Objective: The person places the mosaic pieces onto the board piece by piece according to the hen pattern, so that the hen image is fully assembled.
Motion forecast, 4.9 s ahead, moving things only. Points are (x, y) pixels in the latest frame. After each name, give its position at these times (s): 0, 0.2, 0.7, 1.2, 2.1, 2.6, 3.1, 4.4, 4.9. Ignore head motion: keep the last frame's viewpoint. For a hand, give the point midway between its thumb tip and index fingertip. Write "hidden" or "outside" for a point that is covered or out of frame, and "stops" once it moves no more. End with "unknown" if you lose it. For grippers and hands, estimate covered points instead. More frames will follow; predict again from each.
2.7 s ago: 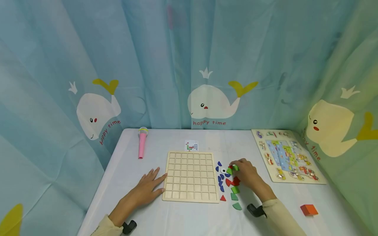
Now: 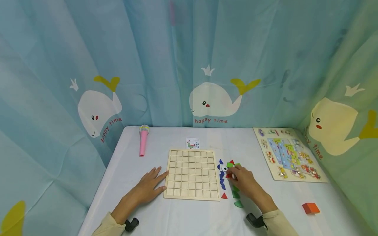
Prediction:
red quarter-circle mosaic piece: (229, 176) (228, 176) (220, 166) (192, 157) (179, 158) stops
right hand: (235, 177) (235, 177) (228, 167) (199, 159) (186, 159) (187, 160) (193, 159) (230, 171) (229, 170)

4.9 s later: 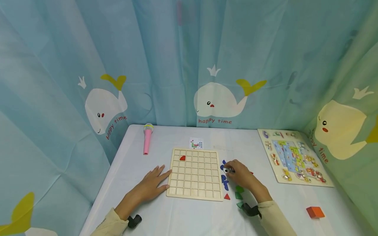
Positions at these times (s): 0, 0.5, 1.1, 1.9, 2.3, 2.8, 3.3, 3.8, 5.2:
white eye mosaic piece: (226, 170) (226, 170) (212, 163) (184, 163) stops
right hand: (232, 171) (233, 171) (219, 163) (190, 164) (188, 165) (189, 164) (193, 165) (221, 162) (240, 160)

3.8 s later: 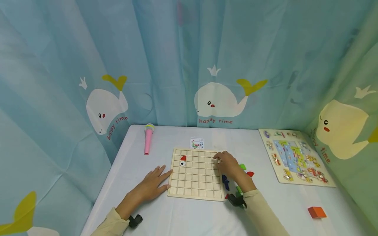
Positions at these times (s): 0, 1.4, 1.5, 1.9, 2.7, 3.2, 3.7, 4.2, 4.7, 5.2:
red triangle mosaic piece: hidden (233, 159) (233, 159) (231, 157) (196, 156) (177, 162) stops
right hand: (222, 162) (240, 160) (240, 160) (237, 159) (203, 158) (184, 164) (183, 165) (183, 165) (185, 165) (195, 161)

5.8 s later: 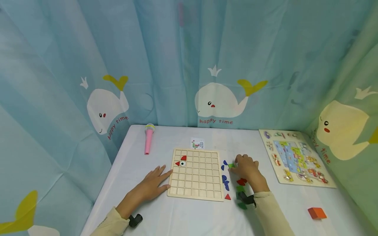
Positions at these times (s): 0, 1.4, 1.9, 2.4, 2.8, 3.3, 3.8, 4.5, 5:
light green square mosaic piece: (232, 166) (229, 158) (208, 161) (187, 168) (183, 169) stops
light green square mosaic piece: (241, 166) (241, 166) (241, 166) (241, 166) (241, 166) (241, 166) (241, 166) (238, 164) (233, 162)
right hand: (240, 167) (237, 158) (216, 161) (194, 169) (190, 172) (189, 173) (206, 167) (247, 166) (240, 162)

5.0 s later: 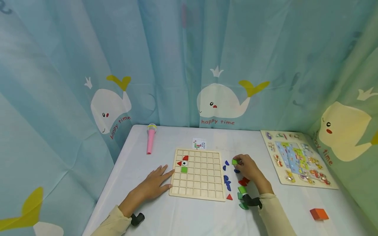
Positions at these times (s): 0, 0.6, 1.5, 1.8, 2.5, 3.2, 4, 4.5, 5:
light green square mosaic piece: (234, 162) (231, 160) (189, 173) (185, 176) stops
dark green quarter-circle mosaic piece: (243, 206) (243, 206) (243, 206) (243, 206) (243, 206) (243, 206) (243, 206) (242, 205) (237, 195)
right hand: (242, 163) (238, 160) (197, 175) (192, 177) (190, 178) (205, 178) (249, 207) (246, 209) (240, 198)

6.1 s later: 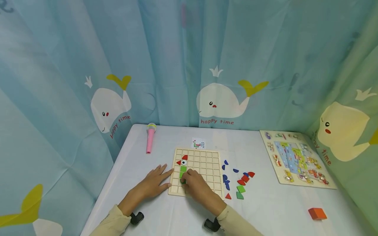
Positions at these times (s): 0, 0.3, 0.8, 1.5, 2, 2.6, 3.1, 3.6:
right hand: (189, 185) (189, 184) (189, 183) (192, 183) (233, 166) (244, 165) (251, 168) (259, 175)

